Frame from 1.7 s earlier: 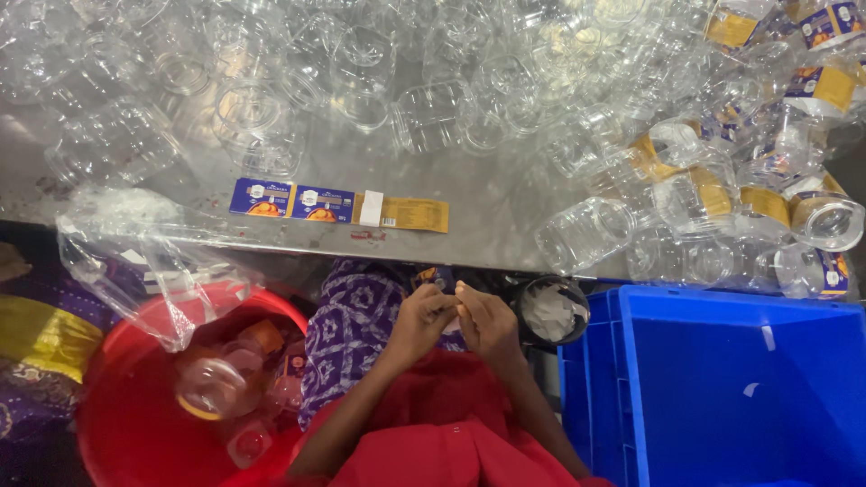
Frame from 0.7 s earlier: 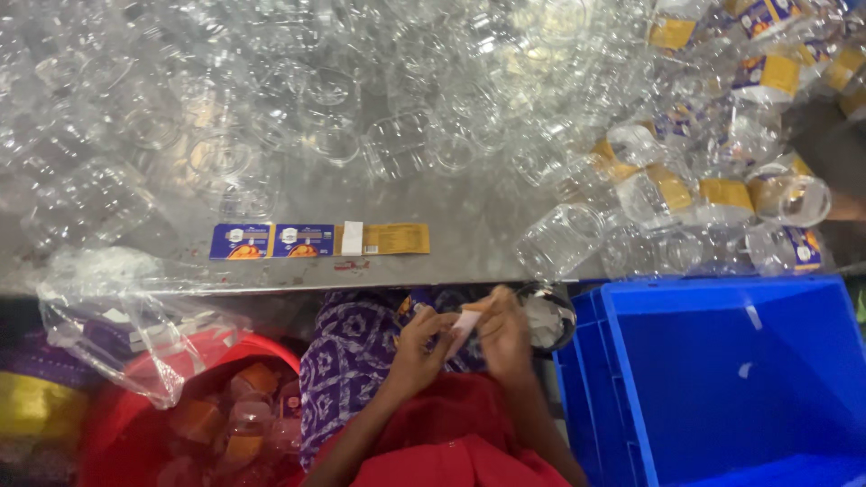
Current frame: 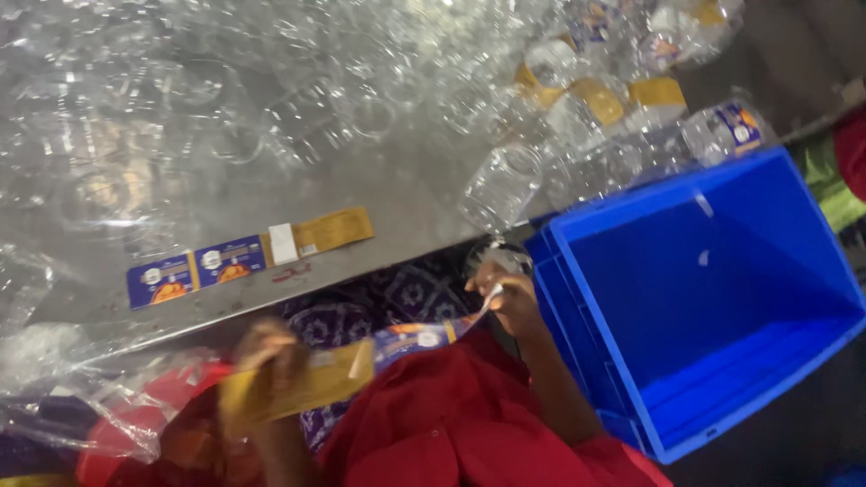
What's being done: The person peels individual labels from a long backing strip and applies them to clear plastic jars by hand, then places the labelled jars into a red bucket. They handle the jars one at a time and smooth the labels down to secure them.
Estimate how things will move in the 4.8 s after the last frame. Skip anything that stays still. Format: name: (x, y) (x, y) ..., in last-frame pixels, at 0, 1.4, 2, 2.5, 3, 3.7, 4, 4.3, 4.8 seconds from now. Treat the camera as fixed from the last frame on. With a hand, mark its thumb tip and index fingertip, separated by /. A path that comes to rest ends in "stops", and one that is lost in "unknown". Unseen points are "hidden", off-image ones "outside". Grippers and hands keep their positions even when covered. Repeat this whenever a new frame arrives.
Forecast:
clear plastic jar: (502, 187) (502, 187) (490, 182) (413, 247) (392, 352) (402, 369) (370, 281) (375, 291) (374, 308)
purple and yellow label: (375, 354) (439, 280) (614, 265) (542, 247) (423, 376) (423, 375) (377, 284) (383, 283) (392, 298)
left hand: (267, 337)/(284, 339) (426, 261)/(426, 250) (547, 175)/(520, 129) (418, 241)/(376, 194) (369, 358)/(345, 345) (368, 406)/(349, 371) (341, 330)/(325, 325) (351, 329)/(335, 321) (361, 341)/(339, 335)
right hand: (485, 304)/(483, 299) (506, 274)/(508, 260) (628, 259)/(622, 260) (555, 253)/(560, 250) (412, 343)/(411, 334) (396, 332)/(395, 324) (406, 295)/(421, 261) (394, 316)/(382, 314) (384, 293)/(382, 283)

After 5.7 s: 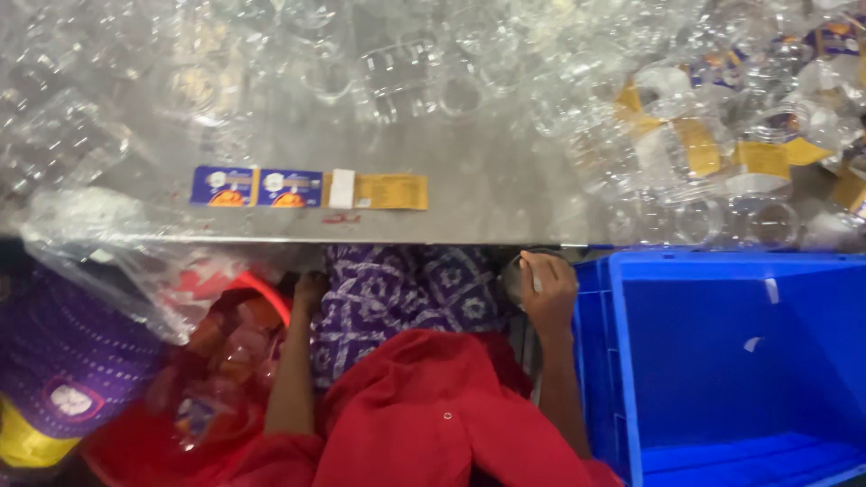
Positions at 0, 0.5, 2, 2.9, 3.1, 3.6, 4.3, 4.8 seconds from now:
stack of purple and yellow labels: (310, 188) (310, 188) (310, 188) (296, 194) (307, 194) (340, 201) (350, 197) (350, 197)
white paper band: (341, 188) (341, 188) (341, 188) (331, 190) (353, 195) (385, 205) stops
purple and yellow label: hidden hidden hidden hidden hidden hidden (436, 201) (474, 394)
left hand: (322, 272)/(327, 265) (327, 251)/(327, 248) (296, 221)/(284, 223) (344, 212)/(313, 165) (365, 218)/(349, 178) (400, 222)/(391, 186) (431, 209)/(424, 208) (469, 365)/(469, 353)
right hand: (523, 259)/(525, 253) (541, 276)/(544, 277) (542, 282)/(547, 286) (527, 288)/(532, 293) (517, 287)/(522, 294) (510, 283)/(515, 290) (460, 252)/(472, 240) (429, 233)/(442, 221)

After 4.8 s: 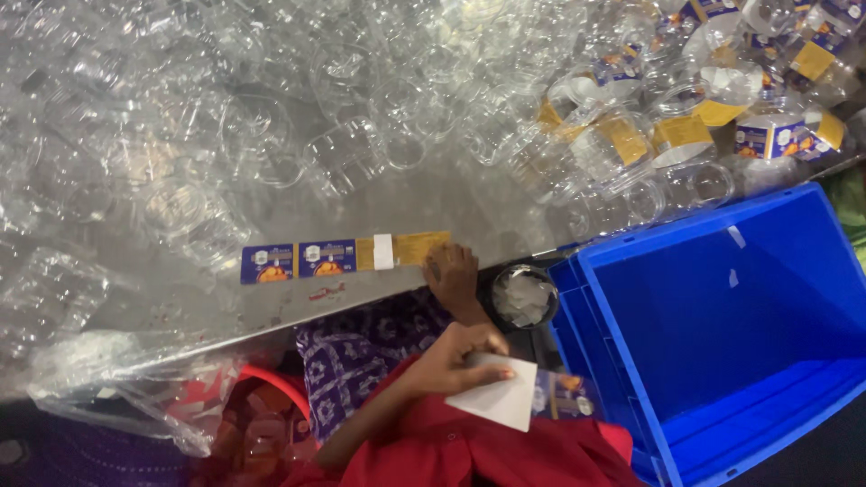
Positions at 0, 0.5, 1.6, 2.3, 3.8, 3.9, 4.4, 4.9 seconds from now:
purple and yellow label: (511, 392) (425, 338) (449, 337) (441, 336) (434, 372) (443, 380) (426, 349) (407, 308)
left hand: (498, 367)/(495, 357) (421, 326)/(421, 325) (435, 338)/(437, 325) (437, 339)/(440, 328) (441, 336)/(445, 327) (450, 339)/(452, 326) (428, 327)/(424, 323) (411, 309)/(397, 296)
right hand: (425, 267)/(433, 252) (434, 316)/(431, 306) (477, 297)/(462, 298) (451, 328)/(445, 318) (448, 327)/(439, 314) (469, 315)/(455, 315) (531, 292)/(533, 289) (449, 323)/(452, 310)

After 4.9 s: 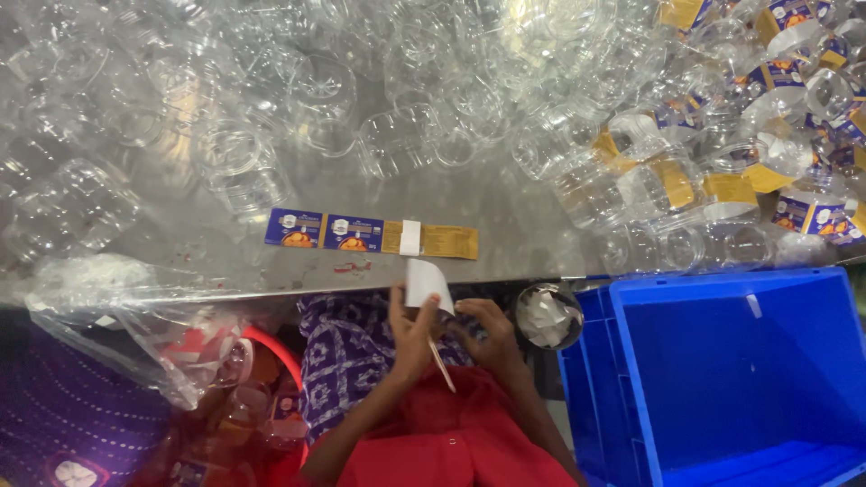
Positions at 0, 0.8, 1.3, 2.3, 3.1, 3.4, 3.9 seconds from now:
clear plastic jar: (245, 174) (324, 219) (429, 367) (438, 289) (445, 303) (427, 299) (346, 283)
purple and yellow label: (428, 298) (544, 284) (431, 385) (428, 288) (457, 301) (449, 296) (367, 280)
left hand: (433, 298)/(421, 283) (327, 222)/(289, 194) (413, 347)/(414, 332) (411, 319)/(398, 302) (435, 332)/(415, 317) (436, 340)/(413, 330) (345, 320)/(327, 302)
right hand: (464, 321)/(470, 309) (568, 299)/(574, 298) (469, 358)/(468, 347) (466, 299)/(485, 274) (462, 324)/(473, 309) (464, 326)/(460, 299) (468, 322)/(458, 315)

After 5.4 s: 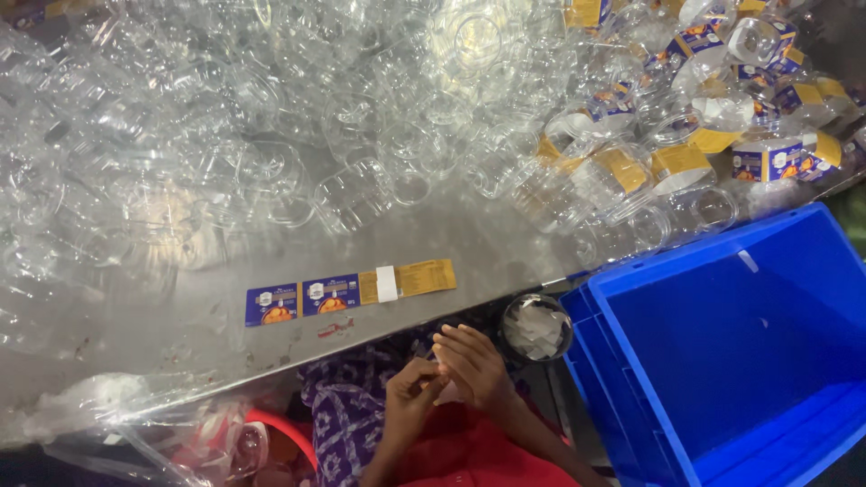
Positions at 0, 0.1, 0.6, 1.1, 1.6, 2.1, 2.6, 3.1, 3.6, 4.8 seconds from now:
clear plastic jar: (355, 196) (355, 196) (355, 196) (355, 196) (355, 196) (355, 196) (355, 196) (355, 196) (355, 196) (440, 403)
purple and yellow label: (445, 384) (433, 384) (435, 377) (444, 378) (433, 365) (461, 402) (448, 407) (340, 336) (411, 349) (473, 354)
left hand: (445, 380)/(446, 374) (443, 377)/(443, 370) (444, 372)/(447, 364) (446, 373)/(449, 365) (408, 361)/(409, 361) (422, 383)/(423, 369) (437, 378)/(438, 367) (351, 330)/(347, 315) (385, 337)/(383, 324) (412, 359)/(412, 367)
right hand: (437, 379)/(440, 348) (440, 372)/(439, 351) (446, 363)/(444, 353) (455, 358)/(449, 352) (447, 400)/(457, 363) (471, 368)/(479, 368) (453, 375)/(452, 350) (596, 327)/(593, 319) (530, 331)/(533, 319) (502, 347)/(501, 341)

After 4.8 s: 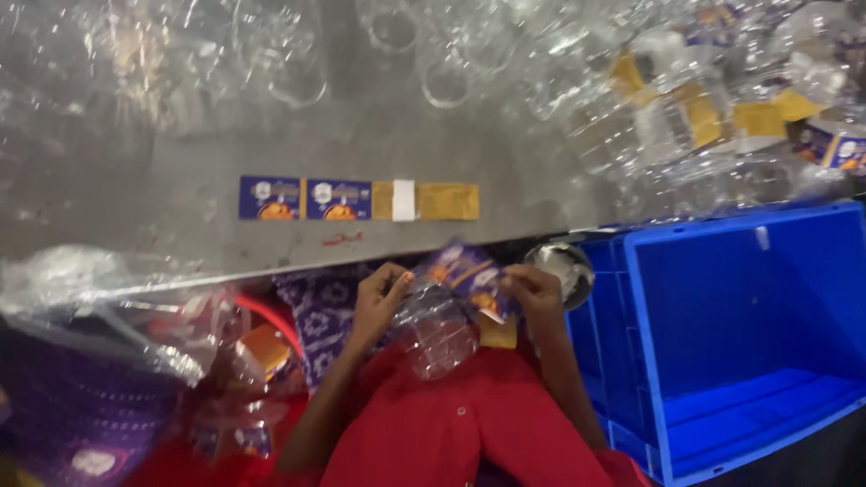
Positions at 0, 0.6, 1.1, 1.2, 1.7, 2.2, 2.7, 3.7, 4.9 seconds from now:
stack of purple and yellow labels: (360, 200) (360, 200) (360, 200) (360, 200) (360, 200) (360, 200) (360, 200) (358, 199) (348, 217)
white paper band: (403, 200) (403, 200) (403, 200) (403, 200) (403, 200) (403, 200) (403, 200) (397, 193) (211, 220)
clear plastic jar: (432, 326) (435, 332) (430, 347) (434, 354) (434, 261) (435, 280) (274, 366) hidden hidden
purple and yellow label: (471, 281) (442, 356) (441, 363) (441, 363) (447, 259) (448, 276) (292, 363) hidden hidden
left hand: (408, 275)/(405, 283) (425, 345)/(397, 322) (409, 377)/(403, 332) (398, 374)/(407, 313) (411, 294)/(403, 280) (415, 301)/(403, 288) (271, 340)/(251, 342) (446, 217)/(437, 184) (423, 203)/(427, 195)
right hand: (503, 280)/(504, 274) (471, 332)/(481, 321) (453, 322)/(453, 308) (462, 329)/(441, 295) (438, 302)/(464, 258) (449, 292)/(472, 274) (446, 277)/(452, 272) (445, 220)/(450, 209) (467, 201)/(471, 187)

